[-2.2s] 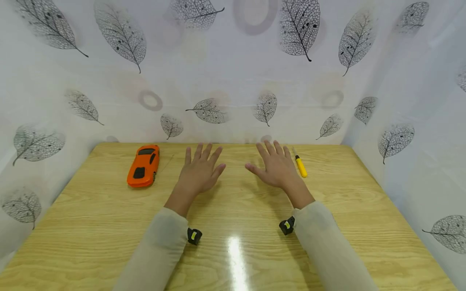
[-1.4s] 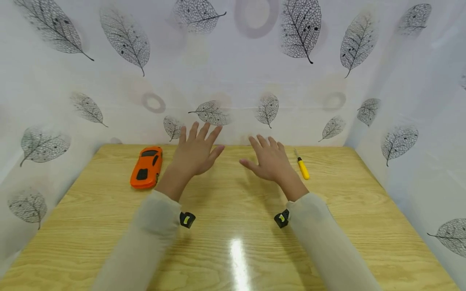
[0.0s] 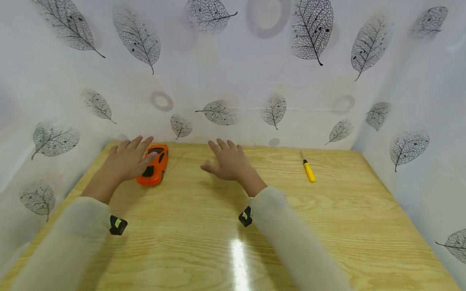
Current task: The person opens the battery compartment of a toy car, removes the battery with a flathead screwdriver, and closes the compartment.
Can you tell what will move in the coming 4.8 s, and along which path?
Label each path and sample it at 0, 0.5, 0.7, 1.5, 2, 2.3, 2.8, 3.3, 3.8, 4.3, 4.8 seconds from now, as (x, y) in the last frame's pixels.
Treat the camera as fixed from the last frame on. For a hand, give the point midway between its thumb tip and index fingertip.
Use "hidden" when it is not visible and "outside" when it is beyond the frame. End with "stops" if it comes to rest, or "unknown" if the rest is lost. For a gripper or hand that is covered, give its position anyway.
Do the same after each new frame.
orange toy car: (154, 164) (154, 164) (154, 164) (154, 164) (152, 164) (152, 164) (156, 163) (166, 164) (176, 163) (185, 164) (193, 166)
left hand: (154, 144) (146, 151) (146, 153) (144, 159) (145, 161) (146, 161) (150, 161) (159, 160) (170, 160) (179, 161) (186, 162)
right hand: (204, 153) (182, 161) (175, 165) (158, 172) (150, 172) (150, 170) (154, 171) (162, 171) (172, 171) (183, 172) (191, 174)

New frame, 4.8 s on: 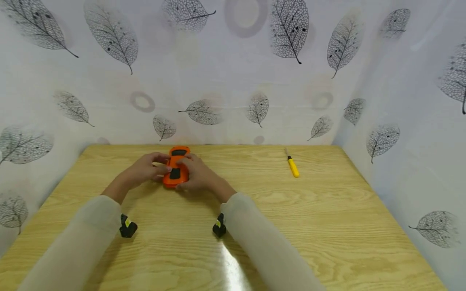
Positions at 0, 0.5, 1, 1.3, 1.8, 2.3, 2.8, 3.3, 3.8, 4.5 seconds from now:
orange toy car: (177, 167) (187, 167) (197, 168) (204, 167) (216, 169) (224, 173) stops
left hand: (171, 164) (180, 165) (191, 166) (197, 166) (210, 168) (218, 171) (220, 172) (219, 170) (220, 170) (218, 166)
right hand: (176, 175) (186, 176) (198, 177) (205, 177) (219, 179) (227, 182) (229, 183) (228, 184) (231, 182) (238, 179)

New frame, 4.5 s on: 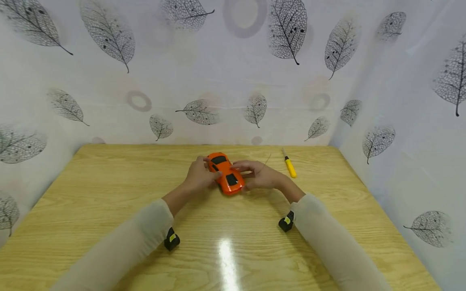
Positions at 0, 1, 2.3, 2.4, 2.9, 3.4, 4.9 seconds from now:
left hand: (215, 167) (215, 158) (211, 165) (211, 165) (212, 163) (216, 170) (219, 179)
right hand: (236, 179) (242, 181) (248, 172) (249, 171) (246, 174) (238, 182) (247, 179)

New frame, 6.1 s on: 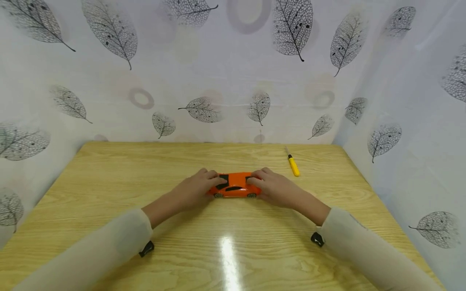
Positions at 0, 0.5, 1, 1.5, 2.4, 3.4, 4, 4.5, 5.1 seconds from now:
orange toy car: (236, 185) (235, 190) (235, 190) (234, 189) (233, 184) (234, 176) (234, 172) stops
left hand: (220, 192) (220, 198) (219, 197) (218, 196) (215, 188) (214, 180) (214, 172) (215, 168) (214, 166)
right hand: (251, 192) (251, 197) (251, 196) (252, 194) (252, 189) (254, 178) (254, 171) (253, 167) (252, 165)

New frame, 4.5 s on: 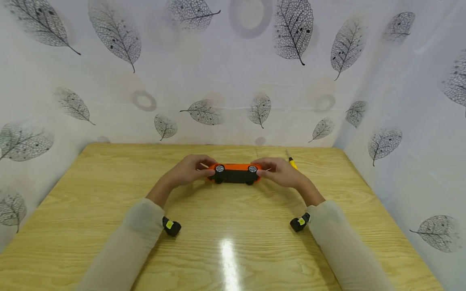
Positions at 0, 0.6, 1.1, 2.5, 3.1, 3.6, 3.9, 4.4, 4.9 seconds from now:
left hand: (216, 170) (215, 168) (215, 167) (211, 169) (209, 166) (207, 160) (206, 158) (207, 159) (207, 162)

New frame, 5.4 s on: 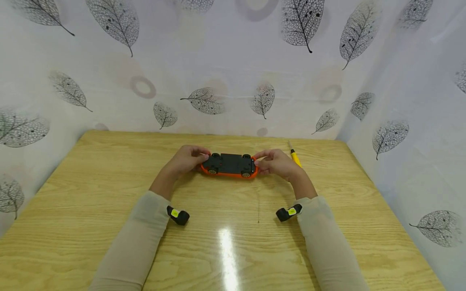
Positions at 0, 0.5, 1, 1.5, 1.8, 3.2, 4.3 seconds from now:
right hand: (254, 162) (254, 162) (254, 164) (254, 164) (254, 164) (253, 177) (244, 170)

